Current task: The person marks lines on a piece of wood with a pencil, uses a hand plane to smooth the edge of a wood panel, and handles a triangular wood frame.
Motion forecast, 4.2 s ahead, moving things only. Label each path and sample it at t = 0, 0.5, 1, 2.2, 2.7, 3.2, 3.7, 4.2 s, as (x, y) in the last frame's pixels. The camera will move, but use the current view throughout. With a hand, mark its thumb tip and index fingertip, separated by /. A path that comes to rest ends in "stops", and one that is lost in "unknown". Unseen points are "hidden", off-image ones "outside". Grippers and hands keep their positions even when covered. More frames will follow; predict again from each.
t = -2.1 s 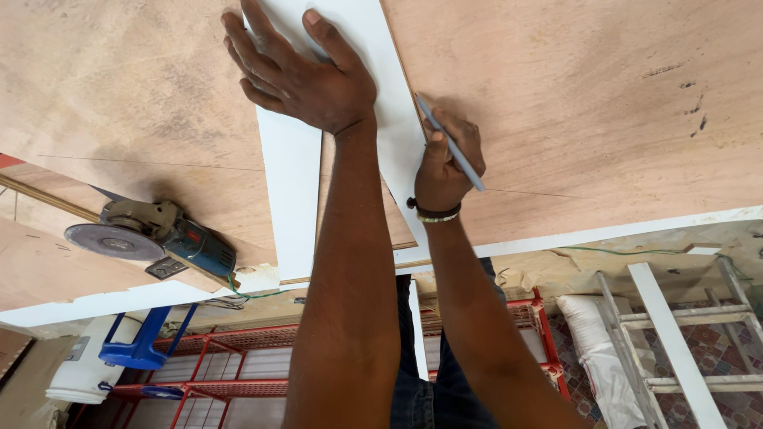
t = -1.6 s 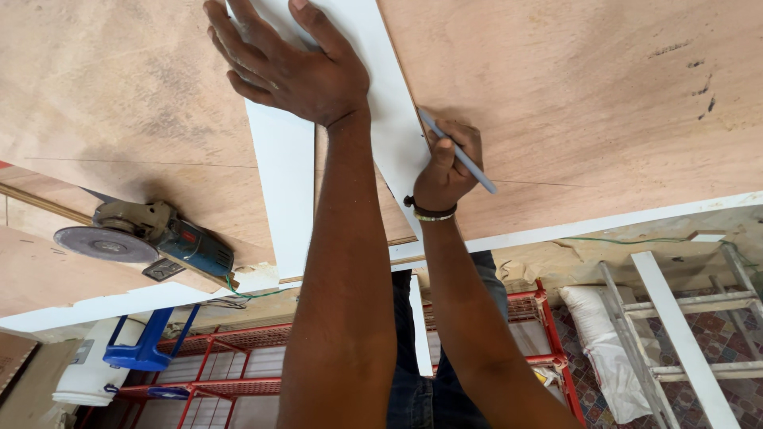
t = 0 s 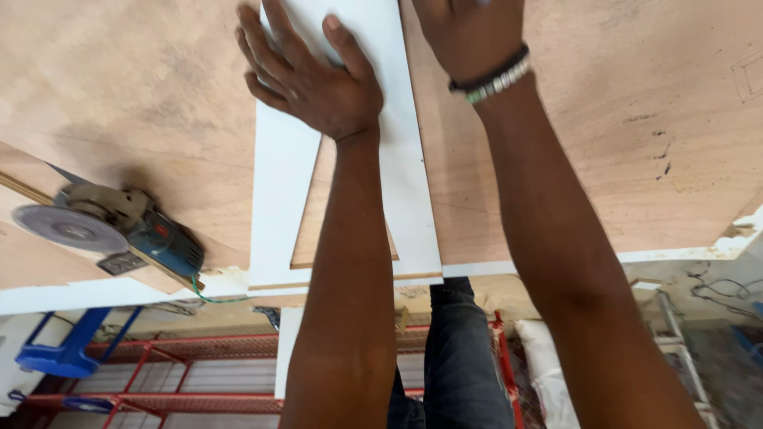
white-faced triangular wood frame: (370, 42) (365, 13) (344, 9) (305, 95) (311, 95) (128, 258) outside outside
gray pencil: hidden outside hidden outside outside (611, 209) outside outside
left hand: (329, 22)/(269, 3) (321, 12)/outside (305, 4)/outside (428, 189)/(363, 176) (419, 214)/(339, 191) (286, 394)/(242, 348) outside/(90, 411) outside

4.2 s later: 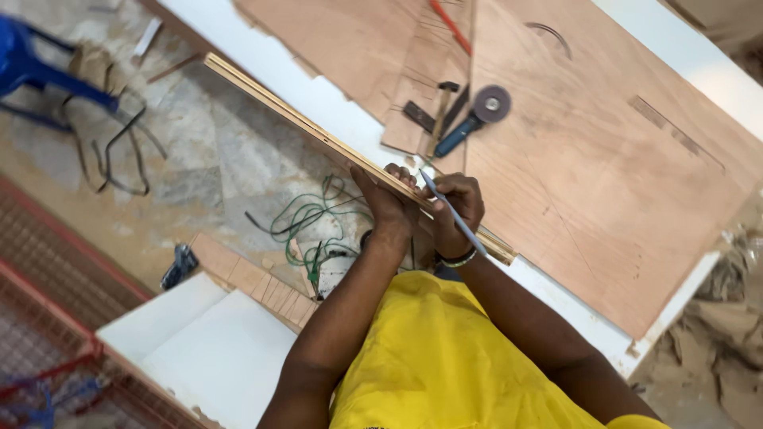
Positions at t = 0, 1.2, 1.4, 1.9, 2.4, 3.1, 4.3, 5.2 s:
white-faced triangular wood frame: (334, 143) (303, 180) (305, 180) (311, 197) (325, 215) (180, 190) outside outside
gray pencil: (453, 213) (461, 218) (461, 215) (457, 221) (451, 229) (296, 151) outside outside
left hand: (354, 167)/(392, 173) (342, 180)/(380, 189) (340, 183)/(381, 192) (333, 200)/(376, 204) (339, 212)/(371, 208) (196, 189)/(239, 177) outside outside
right hand: (439, 201)/(441, 188) (425, 210)/(428, 206) (424, 213)/(430, 205) (420, 219)/(424, 213) (416, 227)/(416, 222) (260, 165)/(261, 162) outside outside

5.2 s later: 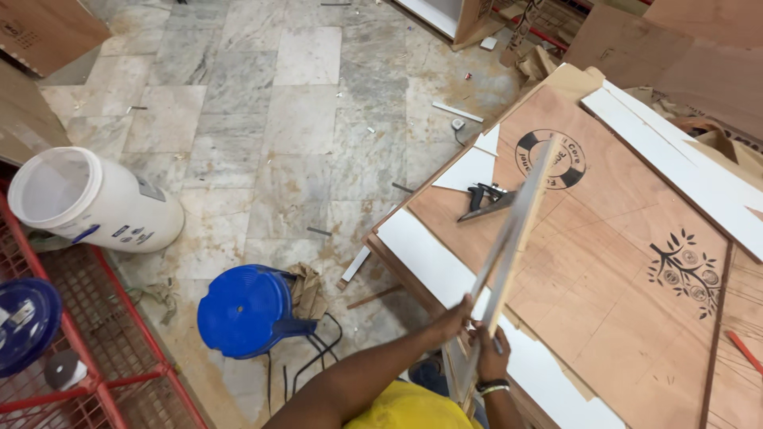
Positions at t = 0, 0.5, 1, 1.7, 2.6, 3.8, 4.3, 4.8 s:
white-faced triangular wood frame: (515, 232) (492, 276) (485, 268) (485, 241) (525, 240) (502, 231) (448, 239) (422, 214)
gray pencil: (497, 346) hidden hidden (513, 293) (526, 305) (525, 282) (514, 313) (506, 246)
left hand: (468, 292)/(480, 310) (446, 320)/(448, 323) (470, 307)/(460, 291) (485, 271)/(468, 266) (486, 266)/(493, 281) (486, 283)/(477, 279) (430, 272)/(438, 295) (405, 253)/(413, 270)
right hand: (480, 324)/(476, 321) (458, 317)/(459, 318) (451, 328)/(456, 323) (519, 279)/(513, 273) (528, 286)/(527, 276) (526, 268)/(527, 263) (514, 302)/(518, 297) (466, 202)/(478, 192)

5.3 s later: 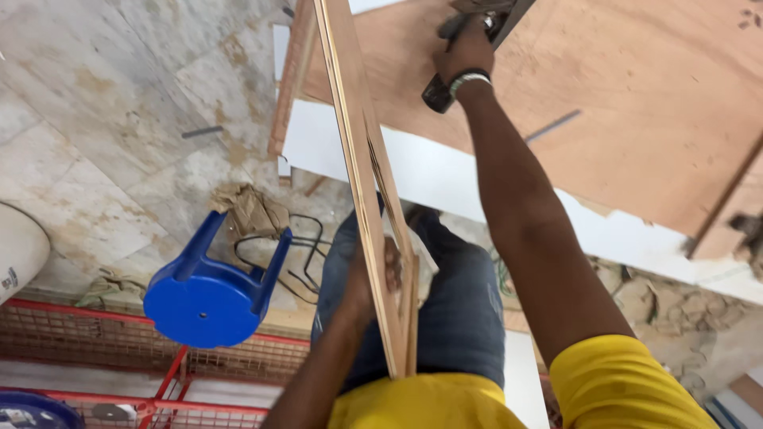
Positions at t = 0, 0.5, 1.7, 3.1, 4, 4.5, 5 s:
white-faced triangular wood frame: (358, 131) (427, 223) (443, 174) (429, 156) (430, 152) (429, 186) (442, 171)
metal hand plane: (486, 26) (551, 271) (558, 274) (469, 211) (461, 197) (463, 154) (492, 61)
left hand: (371, 234)/(388, 263) (408, 230)/(426, 266) (428, 203)/(432, 234) (416, 204)/(432, 218) (417, 216)/(435, 232) (424, 227)/(436, 241) (429, 229)/(441, 243)
right hand: (445, 50)/(468, 29) (547, 283)/(548, 268) (549, 300)/(554, 283) (465, 250)/(468, 228) (472, 217)/(469, 192) (464, 183)/(470, 167) (480, 83)/(478, 87)

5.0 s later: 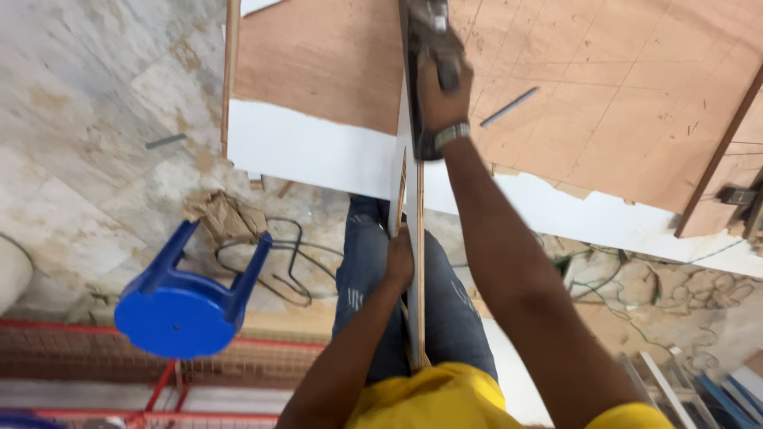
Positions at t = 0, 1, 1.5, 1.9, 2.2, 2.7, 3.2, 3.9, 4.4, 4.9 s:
white-faced triangular wood frame: (409, 161) (401, 133) (402, 154) (396, 143) (404, 152) (402, 146) (403, 144) (395, 158) (396, 175) (400, 164)
metal hand plane: (435, 42) (425, 236) (427, 49) (424, 121) (434, 47) (431, 96) (437, 207) (428, 228) (420, 159) (420, 86)
left hand: (403, 223)/(418, 235) (400, 215)/(413, 219) (399, 216)/(410, 224) (394, 218)/(412, 226) (396, 209)/(404, 217) (397, 193)/(417, 206) (402, 188)/(417, 203) (394, 195)/(414, 214) (403, 194)/(416, 207) (397, 199)/(414, 216)
right hand: (428, 67)/(427, 71) (425, 263)/(432, 246) (423, 86)/(429, 77) (433, 157)/(441, 140) (425, 70)/(424, 79) (442, 138)/(434, 139) (439, 248)/(448, 219) (426, 264)/(432, 246) (429, 214)/(438, 193) (417, 109)/(414, 117)

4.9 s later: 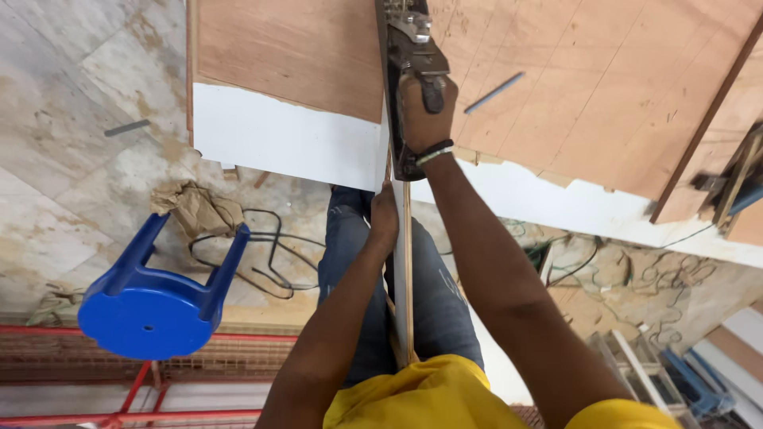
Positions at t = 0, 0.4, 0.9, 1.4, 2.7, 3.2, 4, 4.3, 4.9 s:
white-faced triangular wood frame: (389, 143) (385, 137) (393, 135) (380, 137) (373, 131) (382, 122) (278, 95) (179, 97) (81, 150)
metal hand plane: (411, 54) (419, 182) (415, 1) (417, 138) (412, 210) (406, 3) (550, 49) (539, 56) (549, 97)
left hand: (386, 179)/(403, 198) (385, 168)/(402, 187) (385, 175)/(393, 180) (381, 173)/(393, 187) (373, 170)/(387, 189) (375, 173)/(392, 189) (328, 210)/(330, 190) (255, 296)/(284, 226) outside/(284, 307)
right hand: (409, 78)/(406, 87) (426, 211)/(431, 190) (404, 9)/(404, 29) (422, 184)/(428, 160) (421, 245)/(420, 227) outside (521, 84)/(529, 62) (493, 95)/(510, 69) (485, 208)/(480, 196)

